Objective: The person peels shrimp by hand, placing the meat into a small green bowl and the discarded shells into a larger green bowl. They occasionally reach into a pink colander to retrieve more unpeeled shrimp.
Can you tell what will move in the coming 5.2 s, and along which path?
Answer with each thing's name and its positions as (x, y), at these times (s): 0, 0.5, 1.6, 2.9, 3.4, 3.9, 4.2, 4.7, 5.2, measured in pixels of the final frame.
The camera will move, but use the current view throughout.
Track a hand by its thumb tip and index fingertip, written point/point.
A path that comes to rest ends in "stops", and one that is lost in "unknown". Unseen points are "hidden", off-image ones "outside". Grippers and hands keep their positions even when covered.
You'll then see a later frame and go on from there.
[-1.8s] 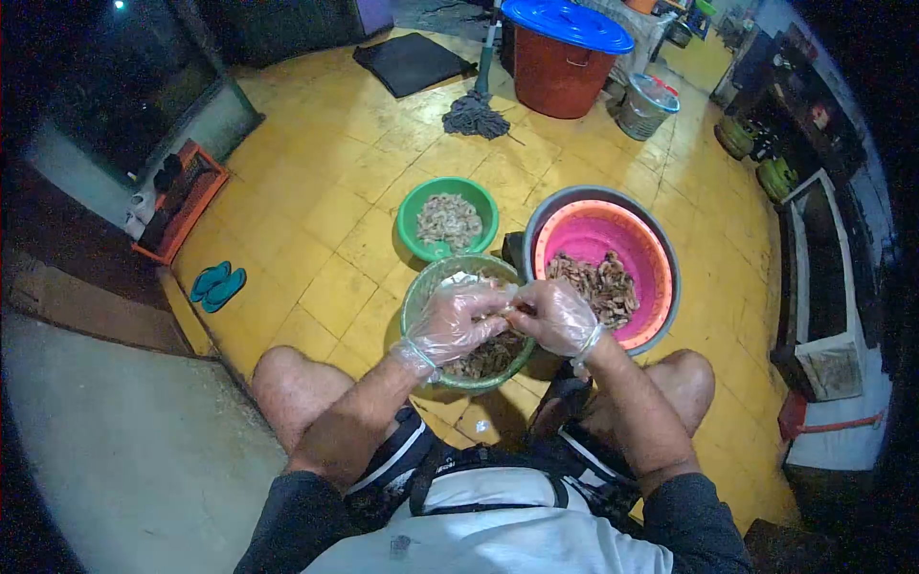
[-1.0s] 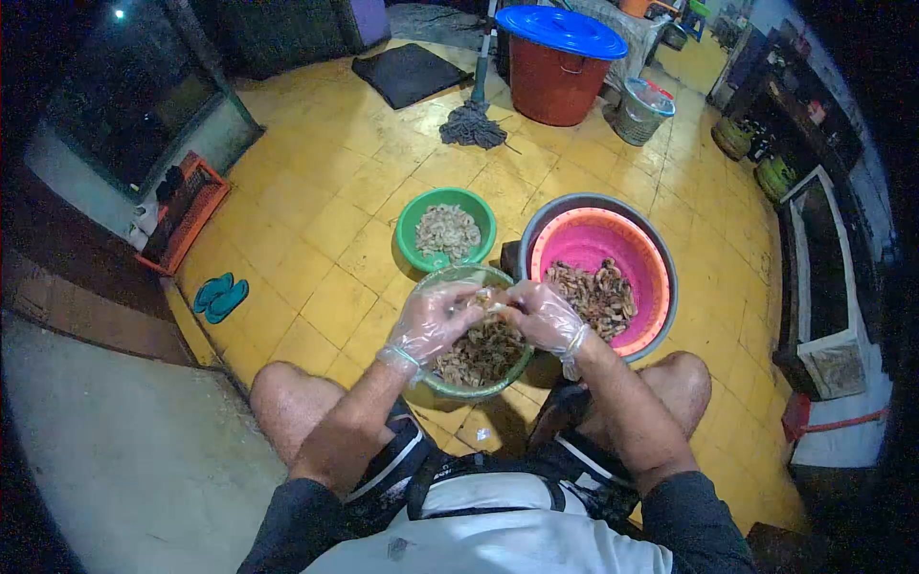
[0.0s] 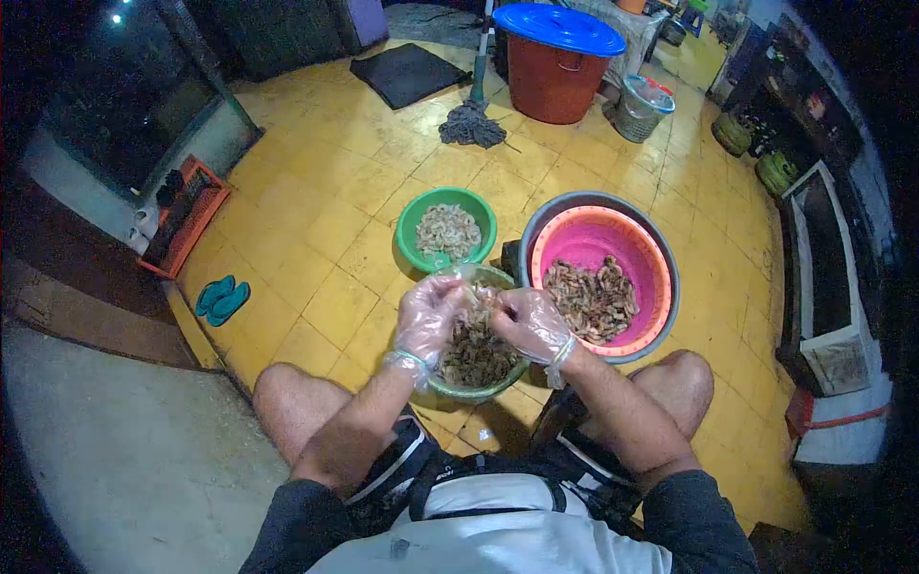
raw shrimp: (488, 301) (491, 303) (493, 300) (484, 299) (467, 266) hidden hidden hidden hidden
raw shrimp: hidden hidden hidden hidden hidden hidden hidden (528, 284) (479, 308)
left hand: (466, 295)/(462, 281) (484, 311)/(481, 300) (478, 302)/(478, 289) (467, 302)/(464, 296) (443, 278)/(439, 268) (441, 275)/(435, 265) (451, 278)/(446, 268) (502, 328)/(503, 313) (475, 312)/(474, 312)
right hand: (493, 314)/(499, 317) (488, 314)/(494, 307) (504, 304)/(508, 302) (497, 315)/(502, 309) (480, 274)/(479, 268) (603, 266)/(606, 267) (605, 260)/(610, 260) (531, 294)/(528, 283) (484, 315)/(483, 311)

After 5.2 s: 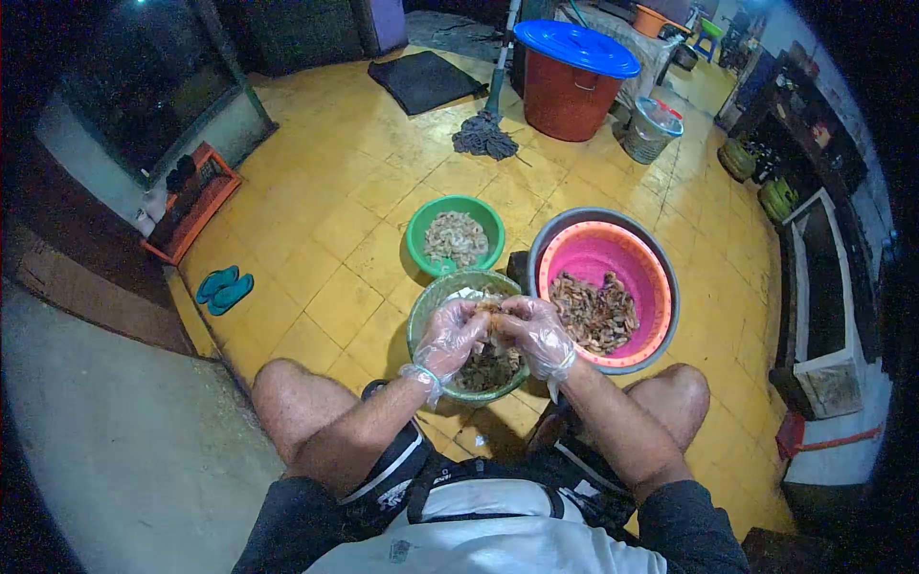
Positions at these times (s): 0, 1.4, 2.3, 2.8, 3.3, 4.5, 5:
left hand: (487, 315)/(485, 315) (469, 304)/(469, 307) (466, 301)/(464, 305) (486, 319)/(489, 330) (471, 322)/(470, 320) (483, 306)/(481, 300) (482, 306)/(484, 303)
right hand: (496, 318)/(495, 314) (498, 325)/(495, 315) (504, 317)/(506, 314) (493, 323)/(493, 304) (511, 309)/(514, 309) (507, 317)/(511, 318) (495, 318)/(503, 316)

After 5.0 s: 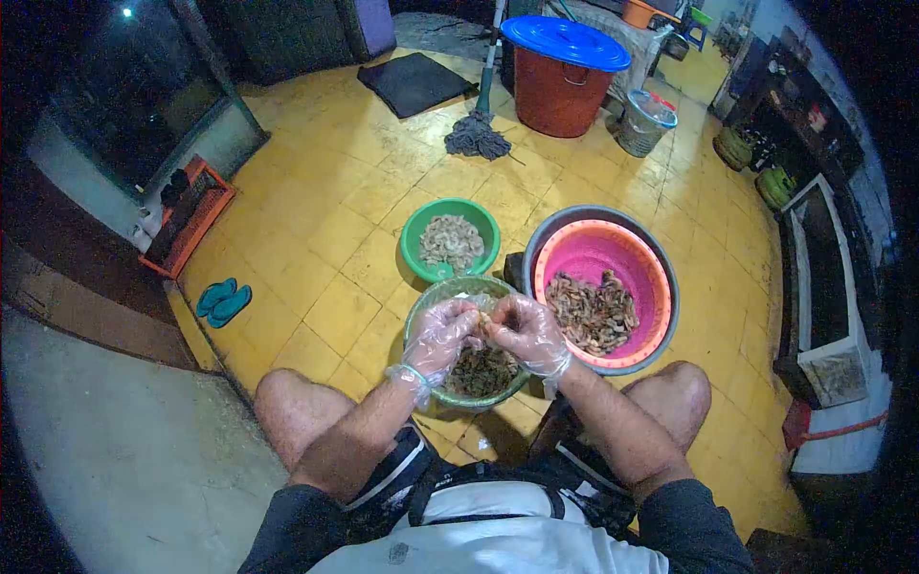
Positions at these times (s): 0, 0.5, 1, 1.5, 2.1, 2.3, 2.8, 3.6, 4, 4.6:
raw shrimp: (484, 320) (484, 321) (492, 322) (490, 318) (492, 313) (494, 315) (485, 317) (480, 320) (491, 320) (458, 280)
left hand: (475, 314)/(478, 311) (448, 297)/(450, 293) (483, 325)/(481, 316) (482, 327)/(477, 325) (488, 323)/(487, 309) (489, 324)/(488, 314) (478, 316)/(478, 306) (473, 316)/(474, 308) (455, 299)/(452, 289) (445, 287)/(444, 281)
right hand: (488, 326)/(497, 324) (493, 327)/(496, 325) (495, 321)/(495, 321) (493, 318)/(494, 323) (492, 321)/(491, 318) (496, 322)/(495, 318) (493, 328)/(488, 330) (486, 335)/(486, 320) (498, 328)/(498, 325) (468, 277)/(471, 274)

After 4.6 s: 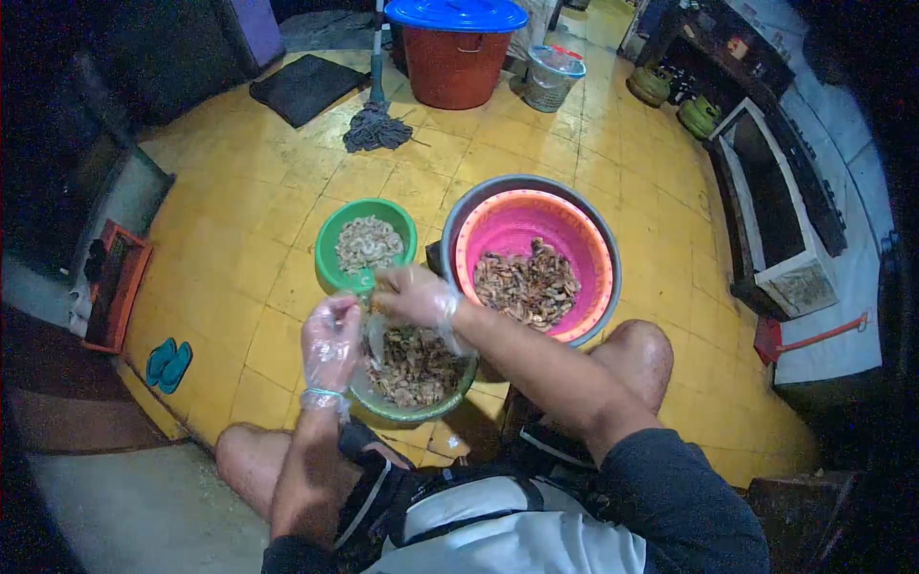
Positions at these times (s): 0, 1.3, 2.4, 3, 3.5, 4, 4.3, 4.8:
left hand: (359, 310)/(357, 303) (374, 309)/(369, 302) (404, 333)/(403, 323) (414, 341)/(413, 323) (400, 327)/(398, 318) (375, 315)/(374, 304) (396, 329)/(393, 315) (389, 334)/(386, 324)
right hand: (381, 292)/(385, 287) (517, 265)/(520, 258) (424, 329)/(431, 332) (418, 339)/(427, 340) (415, 339)/(433, 339) (425, 331)/(438, 335) (421, 333)/(414, 317) (422, 330)/(424, 332)

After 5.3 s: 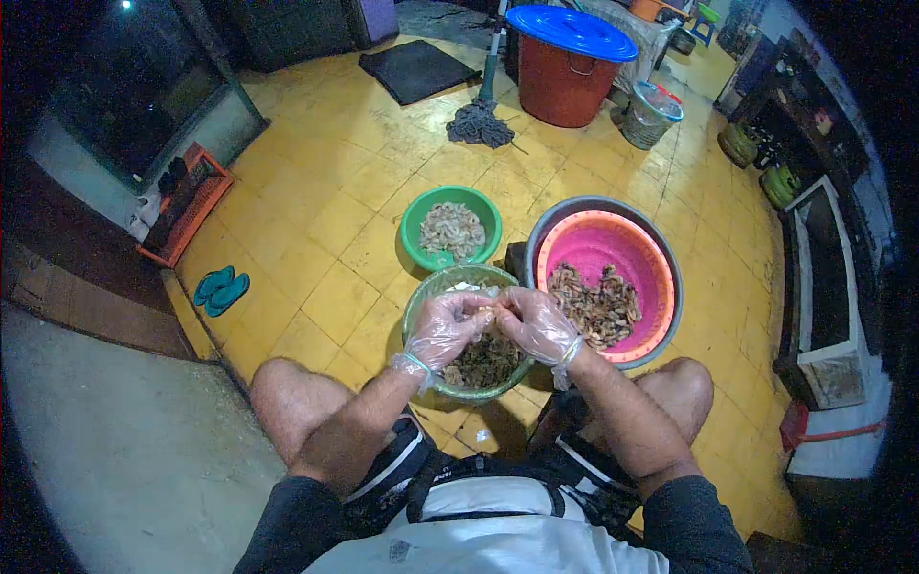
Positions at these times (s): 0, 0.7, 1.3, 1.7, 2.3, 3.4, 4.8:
left hand: (493, 317)/(491, 306) (461, 289)/(462, 279) (440, 256)/(445, 235) (461, 290)/(467, 274) (487, 313)/(484, 310) (482, 307)/(480, 295) (477, 311)/(472, 305)
right hand: (500, 312)/(502, 313) (505, 316)/(507, 314) (515, 331)/(510, 329) (514, 314)/(503, 312) (503, 311)/(503, 305) stops

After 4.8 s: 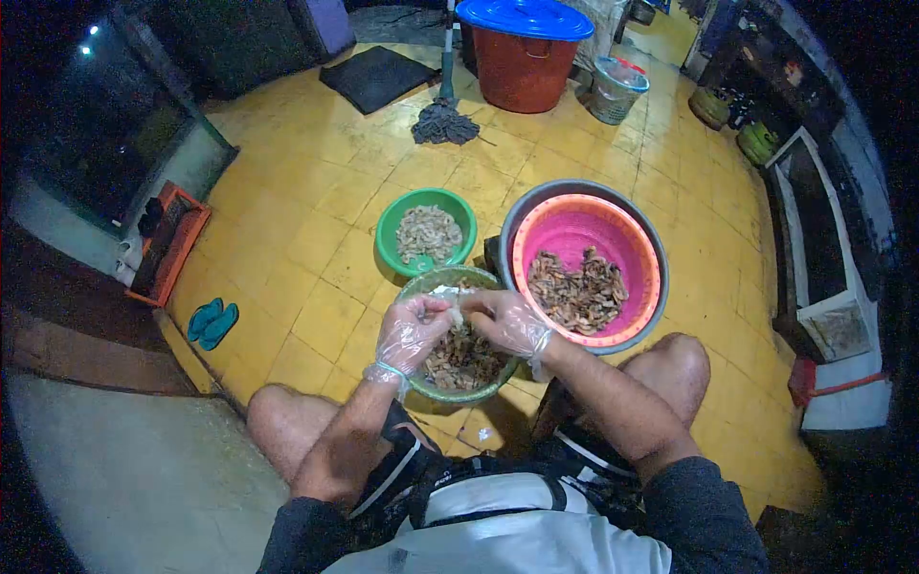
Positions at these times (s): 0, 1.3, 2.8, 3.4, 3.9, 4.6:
left hand: (452, 315)/(447, 309) (430, 283)/(425, 274) (480, 323)/(484, 319) (470, 317)/(469, 313) (456, 309)/(455, 308) (448, 308)/(448, 307)
right hand: (475, 317)/(468, 308) (606, 286)/(609, 277) (484, 294)/(478, 275) (476, 312)/(470, 290) (489, 304)/(486, 292) (490, 310)/(488, 302)

